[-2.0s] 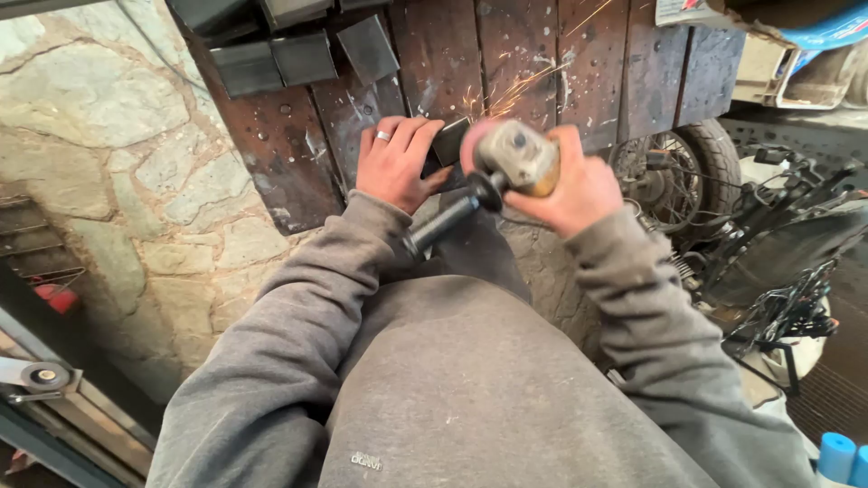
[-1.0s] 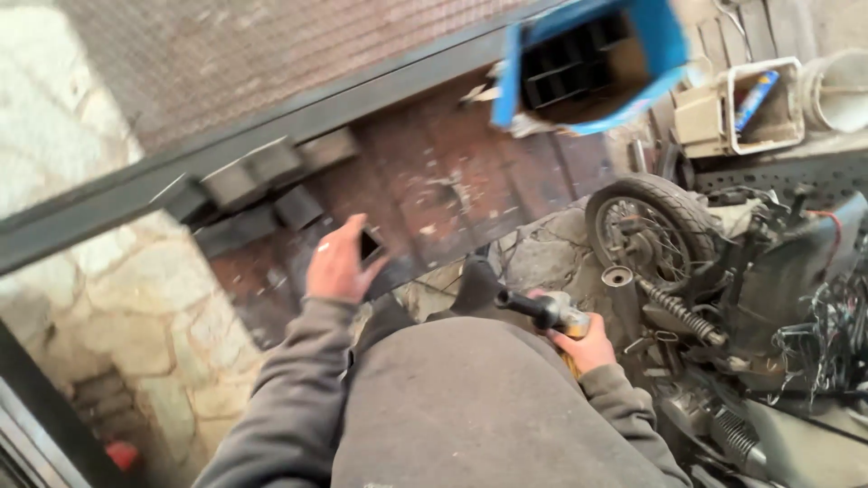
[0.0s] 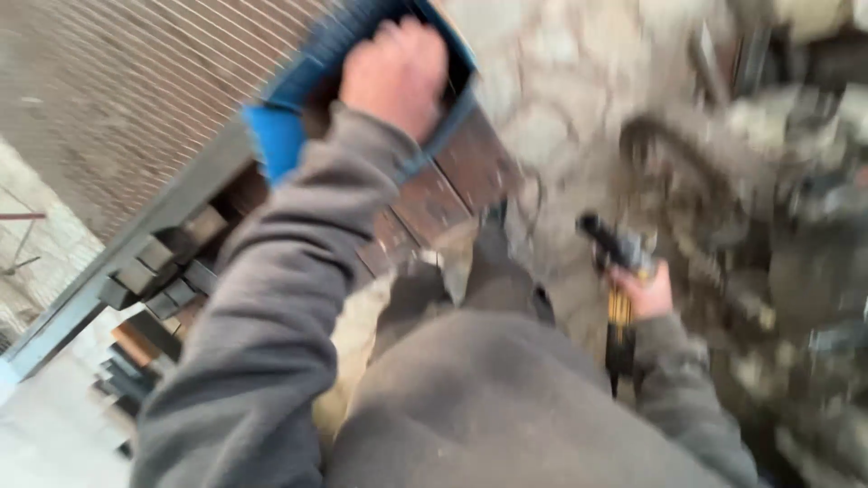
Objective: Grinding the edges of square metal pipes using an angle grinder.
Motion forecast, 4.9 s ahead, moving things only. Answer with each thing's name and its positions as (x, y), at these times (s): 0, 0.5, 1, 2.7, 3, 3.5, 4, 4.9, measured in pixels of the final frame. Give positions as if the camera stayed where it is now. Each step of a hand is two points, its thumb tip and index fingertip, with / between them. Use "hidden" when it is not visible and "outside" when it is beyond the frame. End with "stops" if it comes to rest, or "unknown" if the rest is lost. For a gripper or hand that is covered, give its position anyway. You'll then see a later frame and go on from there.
yellow angle grinder with black side handle: (625, 275) (601, 298) (632, 313) hidden (537, 333) (470, 295) (405, 336) (350, 310)
short square steel pipe piece: hidden hidden hidden (284, 269) (319, 280) (311, 303) (327, 305) (333, 306)
left hand: (425, 74)/(423, 63) (416, 106)/(410, 73) (525, 344)/(507, 323) (282, 273)/(289, 254) (330, 292)/(308, 262) (331, 314)/(296, 294) (340, 321)/(314, 294) (347, 320)/(318, 298)
right hand: (609, 269)/(619, 263) (588, 287)/(612, 279) (645, 303)/(616, 305) (494, 358)/(498, 337) (533, 293)/(535, 276) (466, 326)/(488, 278) (401, 366)/(415, 313) (354, 336)/(354, 288)

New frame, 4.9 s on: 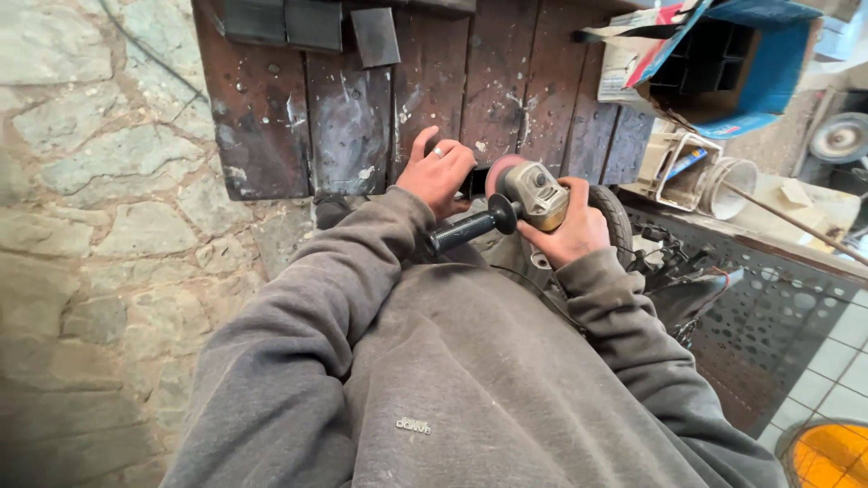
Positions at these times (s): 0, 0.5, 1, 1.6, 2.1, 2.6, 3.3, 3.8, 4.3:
yellow angle grinder with black side handle: (533, 198) (534, 215) (521, 233) (531, 225) (532, 199) (530, 239) (537, 193) (538, 201) (537, 224)
right hand: (520, 225)/(563, 181) (524, 245)/(565, 198) (516, 262)/(550, 213) (526, 253)/(561, 203) (523, 227)/(562, 178) (518, 268)/(558, 219) (528, 223)/(567, 174) (532, 234)/(567, 185) (532, 256)/(564, 207)

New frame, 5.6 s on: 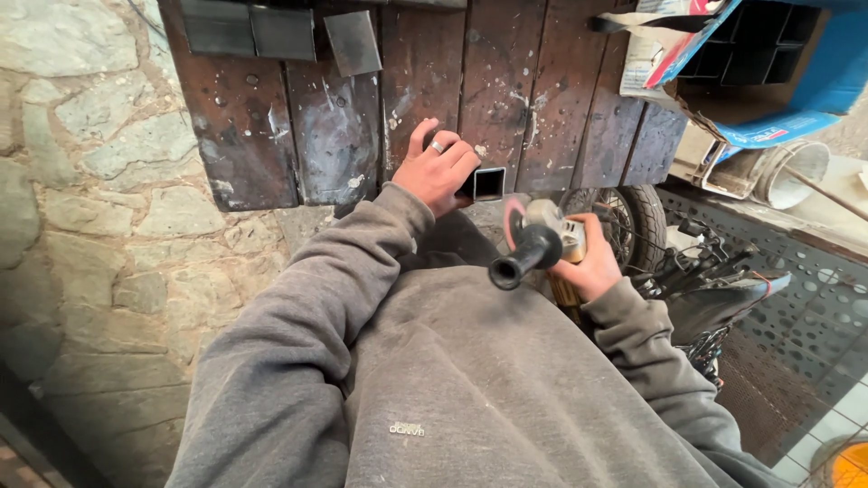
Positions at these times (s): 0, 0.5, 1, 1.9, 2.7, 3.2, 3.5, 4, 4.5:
yellow angle grinder with black side handle: (553, 239) (553, 225) (541, 207) (536, 217) (538, 229) (537, 227) (538, 216) (531, 233) (530, 221)
right hand: (545, 261)/(567, 221) (545, 251)/(572, 204) (532, 243)/(574, 189) (529, 246)/(570, 195) (529, 262)/(565, 212) (528, 255)/(561, 210) (527, 247)/(561, 200) (517, 265)/(558, 216) (519, 248)/(560, 198)

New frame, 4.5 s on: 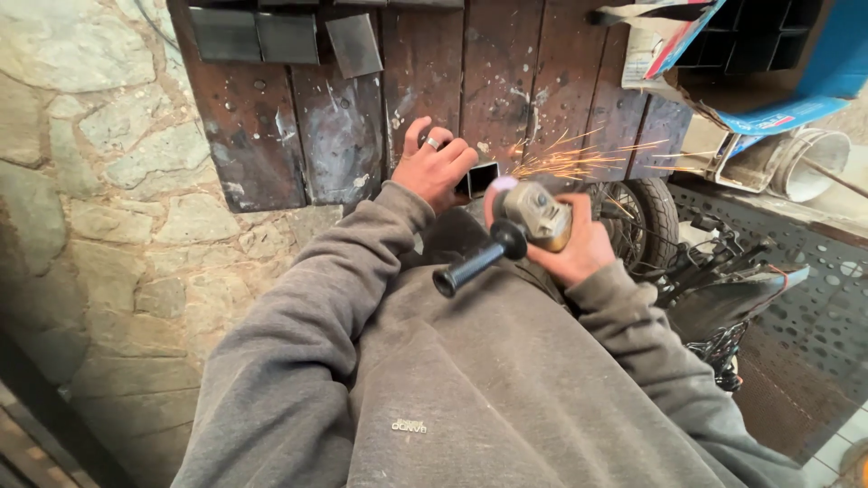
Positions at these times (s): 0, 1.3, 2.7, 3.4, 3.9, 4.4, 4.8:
yellow angle grinder with black side handle: (534, 217) (536, 212) (534, 231) (546, 234) (526, 215) (518, 211) (532, 228)
right hand: (523, 244)/(563, 194) (524, 238)/(557, 194) (525, 265)/(561, 211) (535, 263)/(574, 219) (518, 244)/(558, 192) (510, 242)/(549, 190) (525, 260)/(562, 207)

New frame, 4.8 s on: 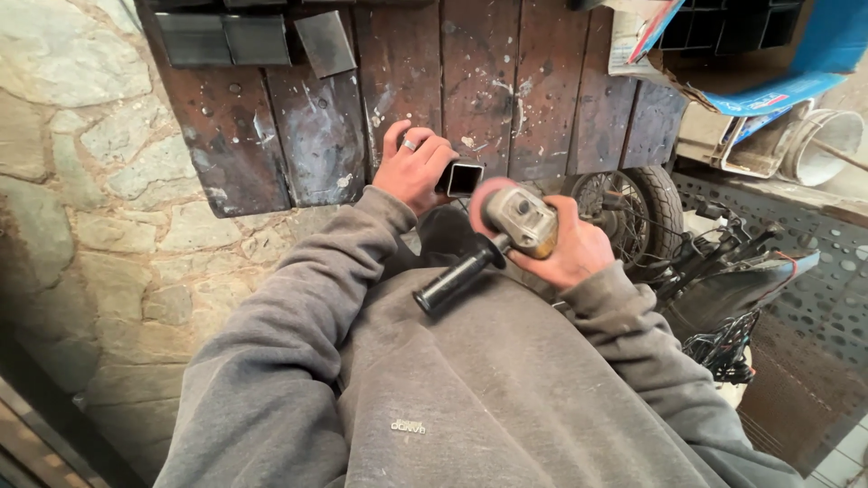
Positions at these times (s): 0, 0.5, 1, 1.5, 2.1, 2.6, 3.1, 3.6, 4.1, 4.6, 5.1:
yellow angle grinder with black side handle: (519, 222) (521, 221) (521, 204) (528, 205) (512, 212) (511, 201) (526, 203) (533, 224) stops
right hand: (513, 255)/(549, 200) (513, 248)/(550, 196) (509, 236)/(549, 184) (518, 237)/(561, 184) (502, 243)/(542, 187) (501, 232)/(544, 178) (515, 228)/(542, 182) (522, 249)/(542, 204) (518, 258)/(541, 211) (517, 251)/(540, 205) (514, 254)/(546, 204)

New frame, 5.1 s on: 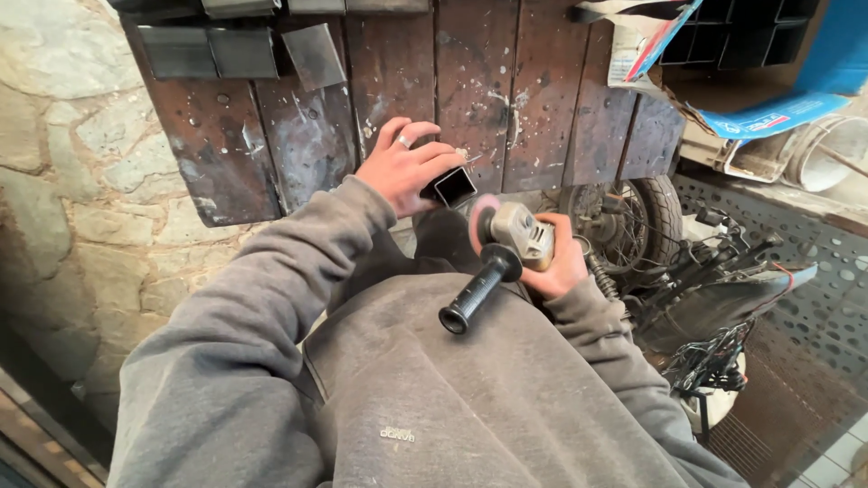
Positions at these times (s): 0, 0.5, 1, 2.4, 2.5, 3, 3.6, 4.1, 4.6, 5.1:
yellow angle grinder with black side handle: (521, 237) (515, 234) (514, 231) (514, 245) (513, 234) (508, 248) (505, 253) (512, 229) (514, 229) (501, 256)
left hand: (435, 205)/(459, 161) (437, 200)/(446, 167) (432, 204)/(443, 167) (433, 197)/(440, 167) (431, 200)/(440, 168) (439, 200)/(441, 167) (448, 200)/(439, 167) (443, 204)/(439, 166) (432, 209)/(444, 158) (441, 210)/(440, 177)
right hand: (507, 266)/(541, 216) (503, 262)/(528, 213) (506, 257)/(530, 210) (506, 278)/(538, 222) (503, 269)/(537, 211) (499, 281)/(533, 222) (494, 285)/(529, 233) (501, 258)/(542, 203) (505, 262)/(545, 207) (494, 287)/(526, 229)

